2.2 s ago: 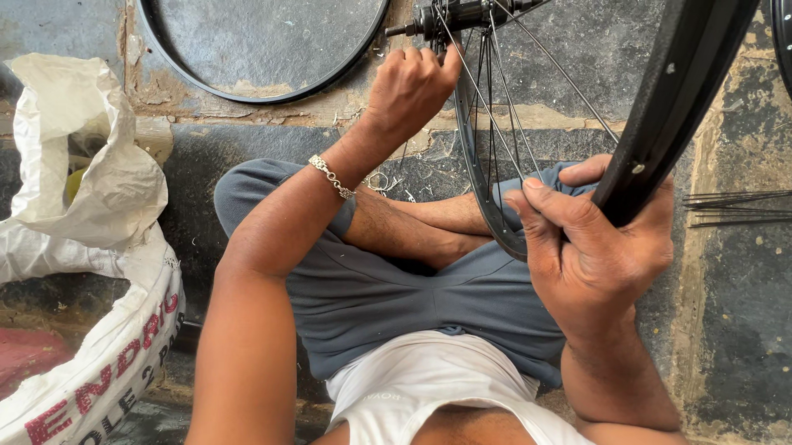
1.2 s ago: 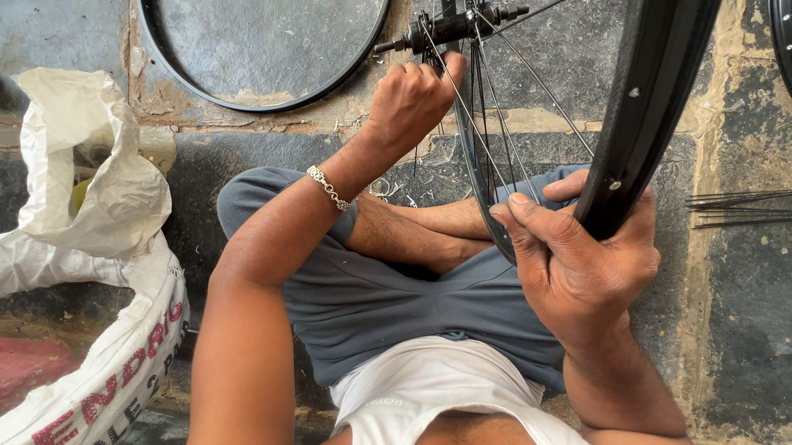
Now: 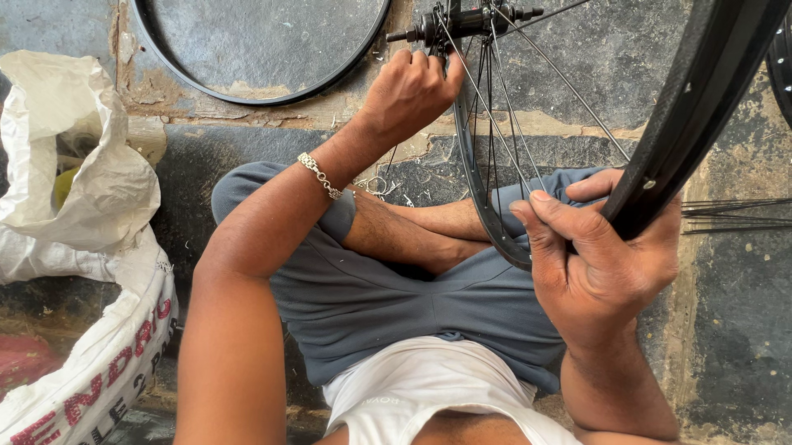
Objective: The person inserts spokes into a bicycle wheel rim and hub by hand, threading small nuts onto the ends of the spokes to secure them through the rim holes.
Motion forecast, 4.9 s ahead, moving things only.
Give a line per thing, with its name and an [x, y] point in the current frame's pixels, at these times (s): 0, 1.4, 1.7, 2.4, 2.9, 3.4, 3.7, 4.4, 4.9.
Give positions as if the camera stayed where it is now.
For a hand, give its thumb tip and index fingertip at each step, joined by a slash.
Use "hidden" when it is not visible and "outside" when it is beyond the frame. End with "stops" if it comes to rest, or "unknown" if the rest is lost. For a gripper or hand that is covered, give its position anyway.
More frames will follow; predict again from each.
black bicycle wheel with hub and spokes: [483, 35] [487, 36] [482, 38] [473, 21] [433, 13] [443, 2] [443, 6] [449, 8] [452, 17]
left hand: [444, 67]/[446, 49] [448, 88]/[452, 71] [438, 127]/[439, 87] [447, 13]/[452, 29] outside/[468, 4] outside outside outside outside
right hand: [508, 210]/[539, 199] [518, 203]/[550, 195] [511, 212]/[538, 204] [532, 199]/[568, 176] outside outside outside outside outside

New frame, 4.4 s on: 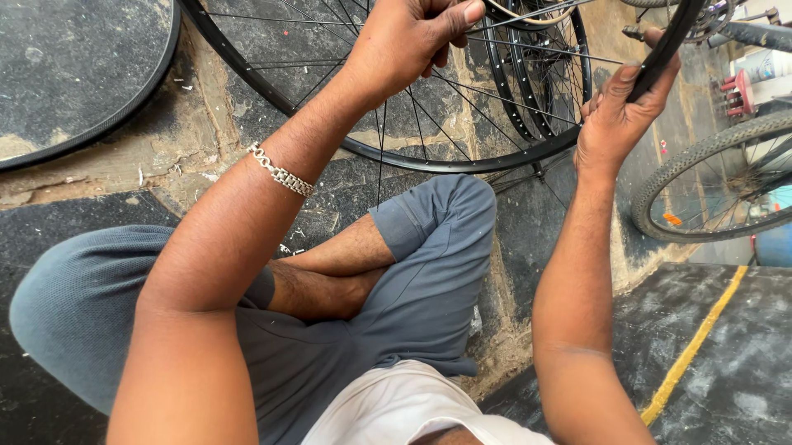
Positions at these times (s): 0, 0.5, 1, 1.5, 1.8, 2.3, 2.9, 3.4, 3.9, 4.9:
black bicycle wheel with hub and spokes: [402, 52] [391, 58] [389, 56] [388, 59] [389, 59] [387, 57] [391, 61] [386, 56] [384, 51] [354, 45]
thin metal spoke: [520, 17] [487, 15] [501, 17] [516, 20] [536, 49] [531, 32] [527, 35] [530, 36] [529, 34] hidden
left hand: [474, 13]/[456, 41] [461, 8]/[455, 42] outside/[451, 39] [476, 23]/[464, 40] [489, 39]/[461, 53] [463, 35]/[487, 20] [467, 40]/[459, 49] [472, 37]/[470, 37] [472, 29]/[470, 29] unknown
right hand: [629, 66]/[646, 46] [632, 69]/[649, 45] [636, 68]/[656, 44] [649, 84]/[652, 43] [683, 88]/[660, 38] [682, 84]/[661, 38] [689, 86]/[667, 37] [683, 82]/[661, 35] [679, 90]/[655, 43] [661, 92]/[614, 64]

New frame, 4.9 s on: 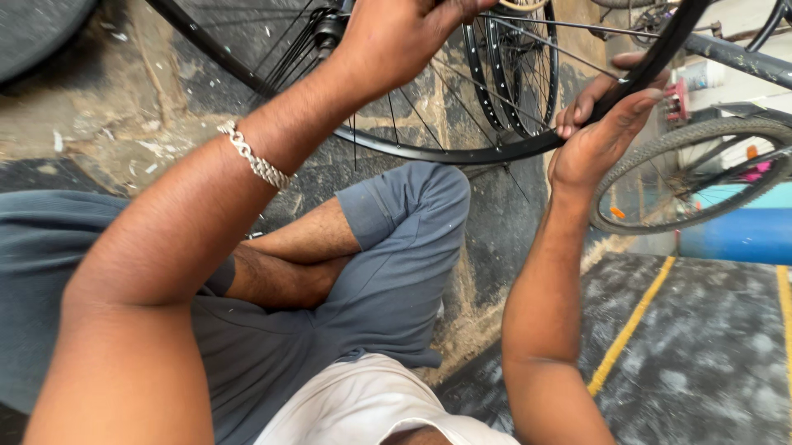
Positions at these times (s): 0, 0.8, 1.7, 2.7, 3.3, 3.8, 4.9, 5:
black bicycle wheel with hub and spokes: [353, 22] [347, 58] [304, 148] [338, 117] [329, 126] [270, 127] [162, 176] [159, 179]
thin metal spoke: hidden [446, 113] hidden hidden hidden [373, 164] [341, 216] [344, 218]
right hand: [658, 101]/[613, 71] [455, 250]/[451, 215] [401, 261]/[410, 257] [396, 265]/[392, 262] [394, 258]/[388, 257] [402, 241]/[398, 237] [597, 258]/[606, 237] [581, 260]/[595, 242]

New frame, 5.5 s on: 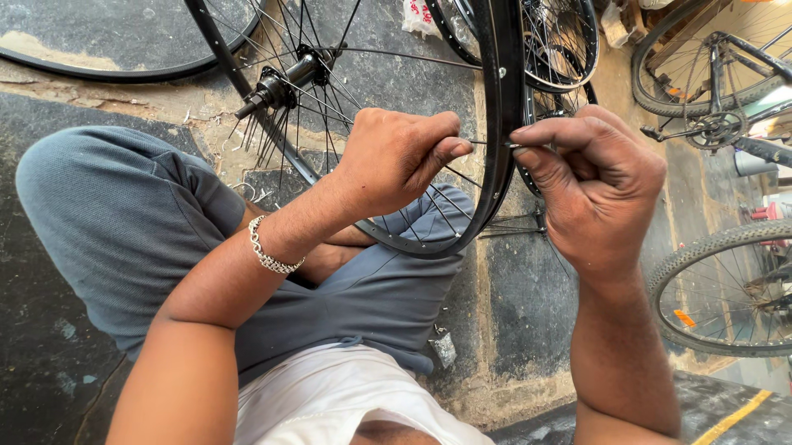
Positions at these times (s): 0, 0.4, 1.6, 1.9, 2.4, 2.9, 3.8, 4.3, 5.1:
black bicycle wheel with hub and spokes: [299, 72] [298, 73] [295, 73] [295, 73] [296, 71] [296, 73] [377, 70] [400, 79] [403, 85]
thin metal spoke: [377, 126] [378, 126] [378, 126] [378, 127] [378, 126] [378, 128] [384, 109] [401, 116] [402, 120]
left hand: [469, 148]/[436, 149] [471, 147]/[436, 150] [471, 149]/[440, 148] [470, 150]/[440, 148] [471, 151]/[440, 150] [471, 152]/[442, 150] [467, 141]/[457, 153] [482, 144]/[455, 157] [478, 148]/[447, 163]
right hand: [513, 146]/[524, 139] [503, 152]/[526, 131] [501, 156]/[524, 134] [509, 150]/[525, 141] [501, 154]/[518, 142] [506, 159]/[527, 143] [544, 163]/[553, 133] [559, 155]/[564, 139] [557, 161]/[563, 148]

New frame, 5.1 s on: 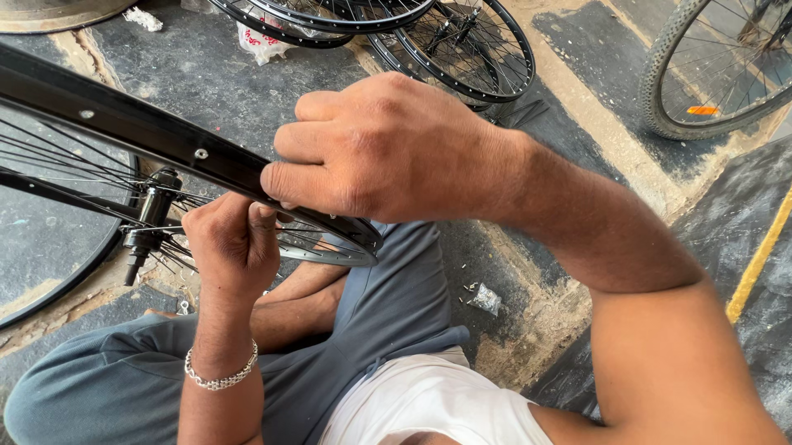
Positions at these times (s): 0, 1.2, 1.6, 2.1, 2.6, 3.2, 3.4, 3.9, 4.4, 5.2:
black bicycle wheel with hub and spokes: [156, 208] [129, 232] [131, 228] [152, 224] [157, 224] [165, 225] stops
thin metal spoke: [188, 229] [194, 243] [190, 242] [199, 240] [199, 240] hidden hidden hidden hidden hidden
small silver spoke nut: hidden [294, 194] [292, 192] [292, 199] [291, 204] [290, 211] [291, 213] [291, 215] [296, 215] [300, 216]
small silver spoke nut: hidden hidden hidden [405, 349] [401, 272] [379, 251] [372, 254] stops
left hand: [270, 189]/[277, 207] [268, 201]/[277, 197] [265, 200]/[275, 201] [270, 203]/[280, 208] [302, 223]/[285, 208] [317, 235]/[289, 215] [319, 238]/[288, 219] [319, 243]/[286, 224] [323, 243]/[292, 222] [322, 243]/[296, 220]
right hand: [285, 181]/[276, 169] [345, 185]/[333, 154] [418, 302]/[404, 301] [405, 350]/[391, 364] [404, 281]/[394, 263] [382, 252]/[385, 240] [375, 256]/[382, 245] [369, 261]/[375, 249] [367, 270]/[374, 243] [369, 263]/[376, 249]

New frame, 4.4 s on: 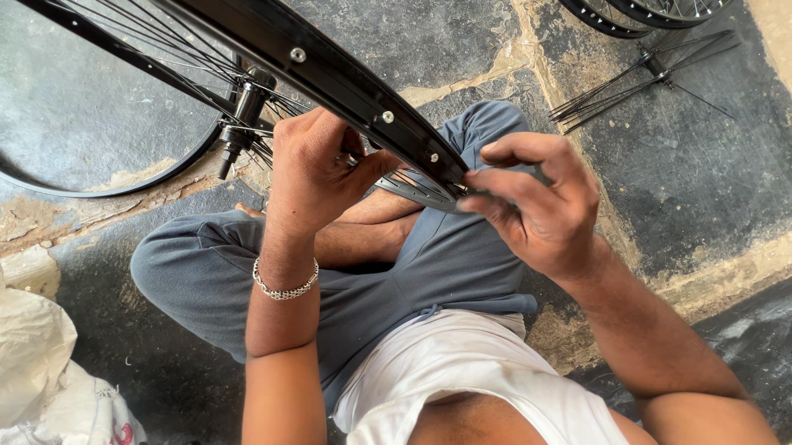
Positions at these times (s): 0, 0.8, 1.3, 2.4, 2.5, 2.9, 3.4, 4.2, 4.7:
black bicycle wheel with hub and spokes: [250, 105] [251, 104] [249, 106] [250, 108] [250, 107] [252, 106] [253, 105] [248, 101] [266, 82]
small silver spoke nut: [387, 116] [392, 119] [392, 121] [389, 126] [390, 125] [388, 124] [387, 123] [453, 68] outside
left hand: [412, 158]/[382, 125] [411, 157]/[387, 123] [412, 158]/[387, 127] [409, 156]/[385, 130] [409, 156]/[384, 131] [407, 155]/[383, 135] [407, 153]/[385, 133] [426, 129]/[381, 65] [282, 120]/[254, 117]
right hand: [455, 204]/[473, 174] [460, 196]/[473, 182] [462, 192]/[473, 182] [461, 193]/[472, 185] [463, 194]/[470, 188] [460, 197]/[469, 184] [464, 193]/[470, 185] [446, 202]/[458, 169] [444, 137]/[451, 112]

